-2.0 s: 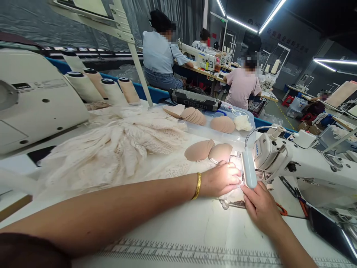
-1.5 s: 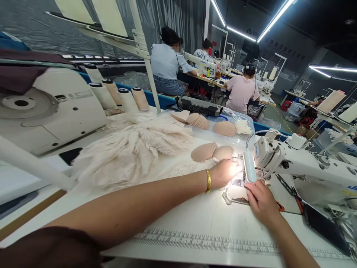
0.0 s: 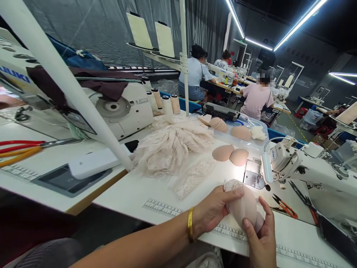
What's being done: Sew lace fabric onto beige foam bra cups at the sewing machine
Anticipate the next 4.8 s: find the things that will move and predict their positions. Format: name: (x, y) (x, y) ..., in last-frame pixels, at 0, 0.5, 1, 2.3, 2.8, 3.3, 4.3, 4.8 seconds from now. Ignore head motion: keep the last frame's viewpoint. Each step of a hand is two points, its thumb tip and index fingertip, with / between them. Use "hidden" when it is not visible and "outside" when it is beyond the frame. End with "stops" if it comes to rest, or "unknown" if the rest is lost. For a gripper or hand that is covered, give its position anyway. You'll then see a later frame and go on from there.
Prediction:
beige foam bra cup with lace: (243, 205) (250, 197) (253, 191) (253, 190) (257, 191) (259, 190) (255, 186) (257, 185)
left hand: (245, 190)/(245, 191) (237, 198)/(240, 205) (242, 196)/(243, 201) (243, 183)/(242, 189) unknown
right hand: (247, 219)/(260, 199) (262, 191)/(254, 194) (267, 193)/(256, 191) (262, 202)/(253, 203) (269, 196)/(260, 193) (272, 191)/(265, 186) (265, 195)/(255, 189) (268, 192)/(258, 181)

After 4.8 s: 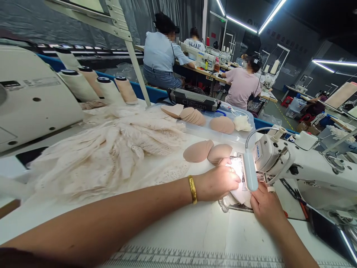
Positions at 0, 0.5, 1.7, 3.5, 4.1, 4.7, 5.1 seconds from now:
beige foam bra cup with lace: (242, 191) (244, 194) (241, 191) (237, 164) stops
cream lace piece: (167, 173) (167, 173) (167, 173) (200, 240) (199, 237) (199, 240) (202, 242)
orange thread snips: (284, 214) (284, 214) (284, 214) (284, 214) (284, 214) (285, 204) (237, 214)
left hand: (233, 186)/(233, 190) (235, 188)/(235, 192) (229, 198)/(228, 204) outside (208, 216)/(216, 188) (227, 211)/(223, 213) (229, 210)/(220, 214)
right hand: (256, 194)/(244, 182) (259, 191)/(252, 183) (254, 200)/(245, 202) (238, 210)/(233, 207) (217, 204)/(218, 208) (287, 205)/(283, 207) (236, 215)/(238, 223)

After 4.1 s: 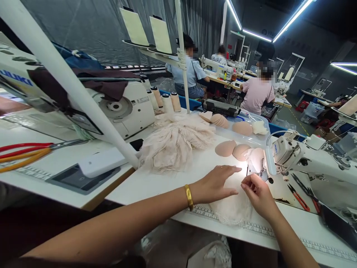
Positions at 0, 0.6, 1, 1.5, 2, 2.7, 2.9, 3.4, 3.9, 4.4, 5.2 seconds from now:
cream lace piece: (231, 203) (233, 202) (235, 203) (234, 204) (233, 204) (238, 189) (235, 190) (234, 184) (238, 191) (237, 193) (252, 183)
beige foam bra cup: (225, 149) (225, 149) (225, 149) (225, 149) (225, 149) (225, 149) (225, 149) (226, 147) (244, 174) (245, 183) (250, 176)
orange thread snips: (298, 197) (296, 194) (258, 191) (253, 189) (277, 193) (284, 183) stops
left hand: (236, 191)/(241, 173) (250, 187)/(246, 190) (252, 186)/(245, 191) (251, 186)/(245, 191) (252, 188)/(248, 193) (239, 178)/(230, 176) (236, 174)/(236, 168) (238, 150)/(238, 153) (239, 169)/(236, 169) (252, 197)/(258, 187) (247, 180)/(243, 182)
right hand: (242, 183)/(242, 187) (297, 195)/(295, 198) (256, 192)/(257, 200) (250, 189)/(255, 200) (269, 193)/(273, 186) (258, 180)/(259, 187) (253, 181)/(257, 186) (258, 178)/(259, 183) (264, 173)/(257, 180) (257, 190)/(256, 194) (268, 186)/(261, 187)

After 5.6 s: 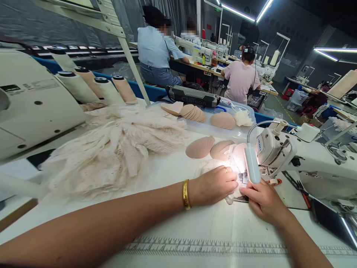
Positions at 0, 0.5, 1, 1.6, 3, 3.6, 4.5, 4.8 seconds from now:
cream lace piece: (234, 191) (235, 191) (238, 188) (238, 188) (238, 186) (222, 172) (222, 167) (221, 167)
beige foam bra cup: (233, 184) (234, 184) (236, 180) (237, 180) (236, 174) (230, 174) (228, 170) (227, 169)
left hand: (232, 186)/(228, 191) (235, 188)/(232, 191) (241, 177)/(240, 181) (242, 174)/(236, 181) (248, 168)/(245, 175) (241, 227)/(245, 229) (242, 189)/(237, 195) (237, 186)/(235, 192)
right hand: (253, 196)/(241, 194) (253, 195)/(241, 193) (255, 187)/(247, 188) (254, 187)/(244, 183) (253, 185)/(245, 185) (241, 238)/(235, 243) (273, 191)/(266, 187) (283, 187)/(276, 186)

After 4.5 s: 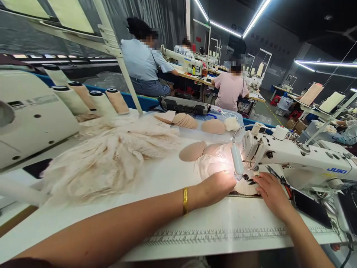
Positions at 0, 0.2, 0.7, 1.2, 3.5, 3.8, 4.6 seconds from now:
beige foam bra cup: (218, 170) (218, 170) (216, 168) (217, 164) (218, 162) (220, 164) (223, 171)
orange thread snips: (260, 179) (266, 180) (241, 184) (271, 182) stops
left hand: (232, 187)/(227, 192) (227, 184)/(225, 190) (231, 179)/(227, 186) (229, 170)/(226, 176) (227, 170)/(228, 173) (225, 179)/(222, 182) (230, 184)/(226, 185)
right hand: (259, 186)/(253, 184) (268, 182)/(263, 182) (242, 186)/(243, 192) (242, 173)/(243, 175) (248, 174)/(246, 176) (256, 181)/(250, 181) (240, 186)/(233, 184)

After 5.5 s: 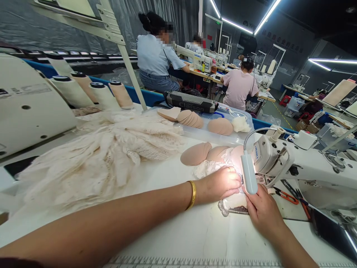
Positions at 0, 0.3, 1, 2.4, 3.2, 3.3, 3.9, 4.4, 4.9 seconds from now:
cream lace piece: (220, 170) (220, 169) (220, 165) (209, 217) (216, 223) (213, 218) (233, 222) (238, 222) (236, 221)
beige foam bra cup: (231, 179) (231, 178) (229, 172) (224, 223) (226, 222) (224, 216) (237, 202) (241, 201) (240, 201)
left hand: (241, 190)/(235, 195) (241, 189)/(236, 194) (235, 177)/(236, 181) (209, 220)/(212, 205) (226, 205)/(229, 202) (226, 199)/(228, 195) (220, 215)/(226, 227) (228, 220)/(230, 225) (216, 209)/(227, 219)
right hand: (251, 198)/(241, 191) (252, 199)/(243, 199) (252, 198)/(244, 195) (237, 226)/(248, 197) (232, 231)/(247, 199) (231, 235)/(247, 199) (254, 196)/(240, 198) (256, 196)/(242, 192) (256, 196)/(243, 194)

